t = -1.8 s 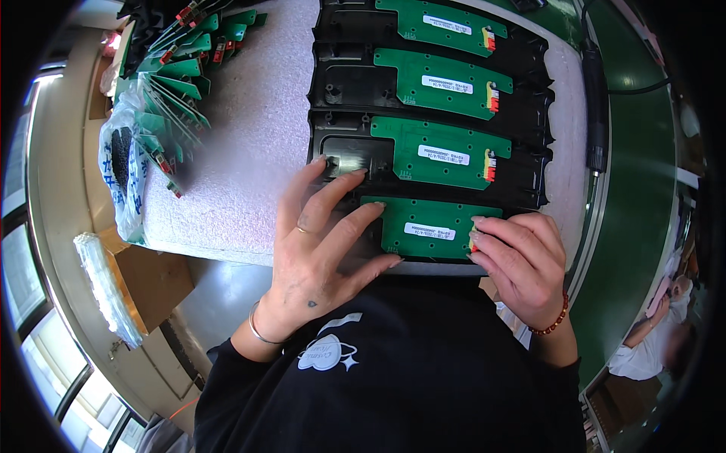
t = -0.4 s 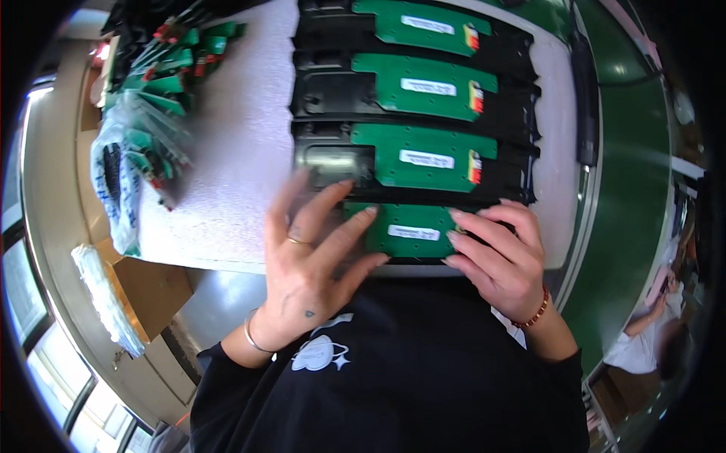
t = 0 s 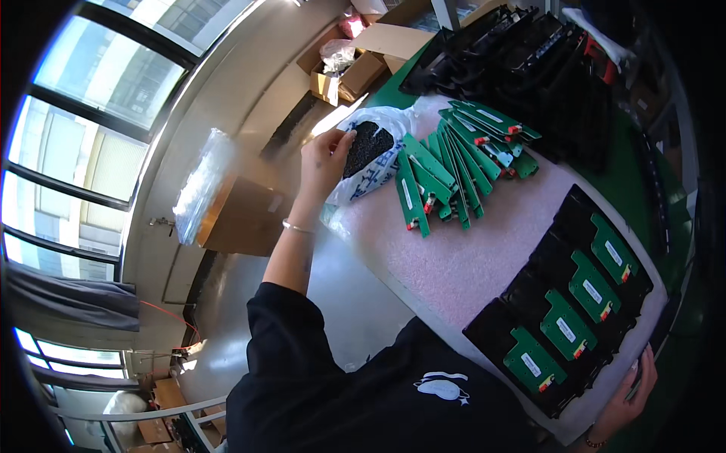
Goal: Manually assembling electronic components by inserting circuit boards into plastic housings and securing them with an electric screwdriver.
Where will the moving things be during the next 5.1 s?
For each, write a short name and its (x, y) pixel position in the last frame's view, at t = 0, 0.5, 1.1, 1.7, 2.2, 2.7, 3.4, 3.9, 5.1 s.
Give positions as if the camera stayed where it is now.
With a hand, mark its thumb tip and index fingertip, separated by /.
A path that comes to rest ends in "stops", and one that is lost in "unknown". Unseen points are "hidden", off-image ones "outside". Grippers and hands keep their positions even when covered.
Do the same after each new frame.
black electric screwdriver: (649, 353) (657, 341) (656, 327) hidden hidden hidden (694, 211) (668, 168) (683, 300)
handful of small black screws: hidden (357, 140) (344, 139) (332, 142) (467, 214) (568, 303) (563, 302) (550, 290) (577, 268)
left hand: (357, 137)/(352, 141) (361, 120)/(361, 132) (333, 132)/(347, 120) (327, 131)/(336, 119) (459, 198)/(480, 186) (579, 283)/(589, 287) (579, 273)/(591, 286) (561, 286)/(571, 287) (588, 247)/(596, 256)
right hand: (634, 370)/(644, 352) (653, 348)/(662, 331) (656, 324)/(674, 323) unknown

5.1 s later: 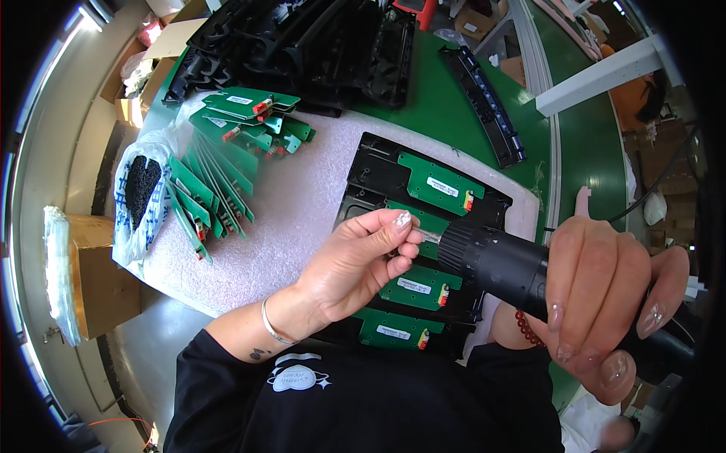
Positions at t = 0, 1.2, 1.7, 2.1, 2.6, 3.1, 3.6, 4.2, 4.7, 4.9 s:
black electric screwdriver: (561, 285) (528, 103) (525, 102) (561, 270) (548, 139) (527, 119) (571, 270) (541, 166) (517, 136) (515, 137)
handful of small black screws: (388, 247) (393, 258) (394, 241) (400, 245) (404, 263) (398, 259) (395, 246) (401, 276) (388, 266) (387, 272)
left hand: (394, 218)/(411, 222) (400, 242)/(413, 237) (399, 223)/(412, 216) (408, 218)/(423, 223) (413, 221)/(436, 232) (413, 239)/(426, 243) (402, 220)/(415, 221) (410, 235)/(436, 252) (398, 238)/(421, 249) (400, 242)/(423, 248)
right hand: (590, 373)/(649, 313) (494, 93)/(494, 79) (495, 100)/(495, 80) (580, 359)/(637, 300) (527, 131)/(528, 98) (494, 111)/(495, 98) (603, 331)/(646, 273) (515, 166)/(521, 124) (482, 137)/(481, 115) (479, 139)/(481, 115)

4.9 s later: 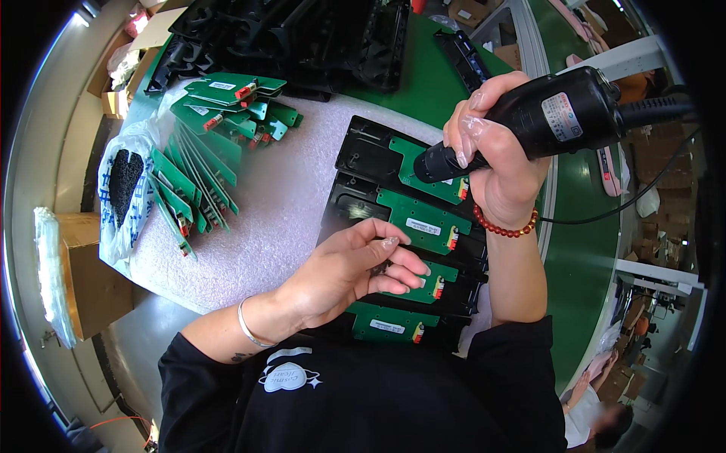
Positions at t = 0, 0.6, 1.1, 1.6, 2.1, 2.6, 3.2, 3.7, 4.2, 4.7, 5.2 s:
black electric screwdriver: (522, 125) (580, 291) (585, 294) (588, 265) (552, 160) (592, 265) (587, 184) (561, 137) (606, 236) (598, 284) (563, 123)
handful of small black screws: (380, 266) (400, 254) (406, 256) (422, 273) (404, 266) (404, 247) (420, 272) (417, 262) (416, 244) (428, 258) (410, 270)
left hand: (394, 234)/(417, 240) (414, 230)/(427, 225) (424, 228)/(435, 228) (437, 230)/(459, 246) (423, 255)/(437, 260) (418, 221)/(429, 224) (432, 232)/(457, 248) (431, 247)/(443, 251) (429, 217)/(438, 219) (435, 219)/(458, 236) (426, 242)/(443, 249)
right hand: (483, 126)/(484, 99) (605, 367)/(652, 307) (603, 385)/(651, 314) (605, 295)/(627, 257) (521, 150)/(530, 128) (619, 295)/(638, 247) (580, 175)/(587, 140) (540, 124)/(541, 106) (618, 235)/(635, 197) (611, 330)/(648, 281) (543, 108)/(541, 89)

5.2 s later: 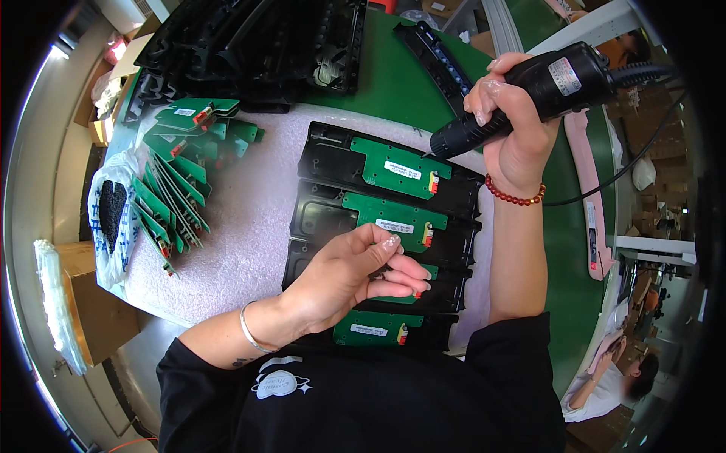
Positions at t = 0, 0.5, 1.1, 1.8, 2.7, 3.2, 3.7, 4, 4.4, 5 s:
black electric screwdriver: (524, 97) (508, 89) (558, 300) (541, 162) (562, 317) (572, 159) (550, 135) (545, 134) (526, 345) (509, 289)
handful of small black screws: (380, 271) (375, 246) (385, 255) (386, 281) (393, 260) (396, 281) (387, 274) (380, 274) (373, 278) (383, 286)
left hand: (393, 241)/(414, 247) (388, 233)/(401, 229) (392, 223)/(408, 227) (398, 255)/(416, 257) (401, 232)/(416, 234) (408, 244)/(435, 254) (401, 259)/(415, 257) (391, 255)/(406, 256) (380, 248)/(396, 256) (378, 248)/(400, 262)
right hand: (498, 84)/(495, 65) (478, 80)/(478, 69) (589, 378)/(643, 321) (510, 149)/(517, 121) (588, 385)/(637, 344) (564, 151)/(571, 124) (533, 119)/(535, 107) (526, 121)/(528, 107) (543, 439)/(605, 397) (538, 329)/(578, 289)

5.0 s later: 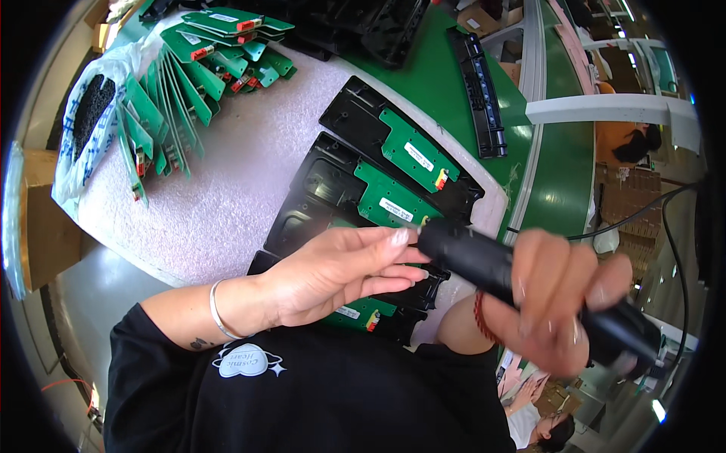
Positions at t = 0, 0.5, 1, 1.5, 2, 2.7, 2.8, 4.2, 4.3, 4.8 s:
black electric screwdriver: (542, 289) (524, 202) (506, 193) (535, 331) (518, 179) (478, 142) (490, 152) (514, 170) (512, 169) (588, 357)
handful of small black screws: (380, 266) (365, 277) (349, 256) (355, 248) (342, 269) (330, 246) (331, 236) (348, 274) (347, 272) (337, 258)
left hand: (385, 226)/(403, 246) (385, 253)/(398, 268) (366, 242)/(381, 241) (369, 223)/(385, 227) (359, 234)/(385, 240) (350, 223)/(366, 222) (345, 212)/(361, 212) (370, 264)/(384, 261) (367, 258)/(382, 256) (356, 235)/(370, 232)
right hand: (562, 326)/(597, 298) (505, 194)/(530, 161) (475, 179)/(505, 155) (555, 419)/(608, 372) (500, 170)/(534, 122) (447, 127)/(455, 95) (478, 144)/(491, 110) (493, 151)/(506, 127) (487, 148)/(501, 125) (564, 393)/(614, 355)

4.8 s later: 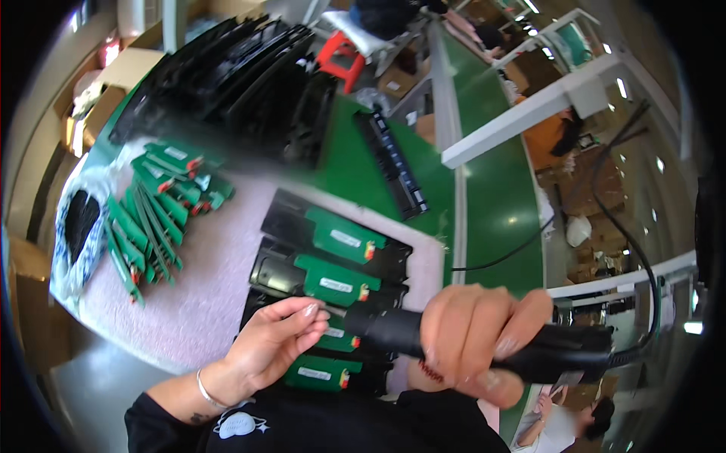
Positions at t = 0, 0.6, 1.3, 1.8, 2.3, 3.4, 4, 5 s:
black electric screwdriver: (482, 342) (416, 281) (386, 277) (449, 364) (434, 297) (463, 368) (465, 377) (447, 308)
handful of small black screws: (297, 328) (313, 349) (301, 343) (322, 337) (328, 361) (326, 340) (339, 358) (328, 343)
left hand: (307, 308)/(318, 304) (320, 325)/(345, 329) (313, 332)/(324, 329) (328, 318)/(341, 319) (337, 334)/(358, 340) (336, 323)/(345, 320) (345, 335)/(364, 338) (338, 326)/(349, 326)
right hand: (475, 375)/(509, 333) (404, 284)/(412, 248) (348, 276)/(363, 247) (480, 417)/(516, 377) (412, 292)/(431, 264) (496, 412)/(528, 377) (492, 415)/(527, 384) (439, 311)/(452, 288)

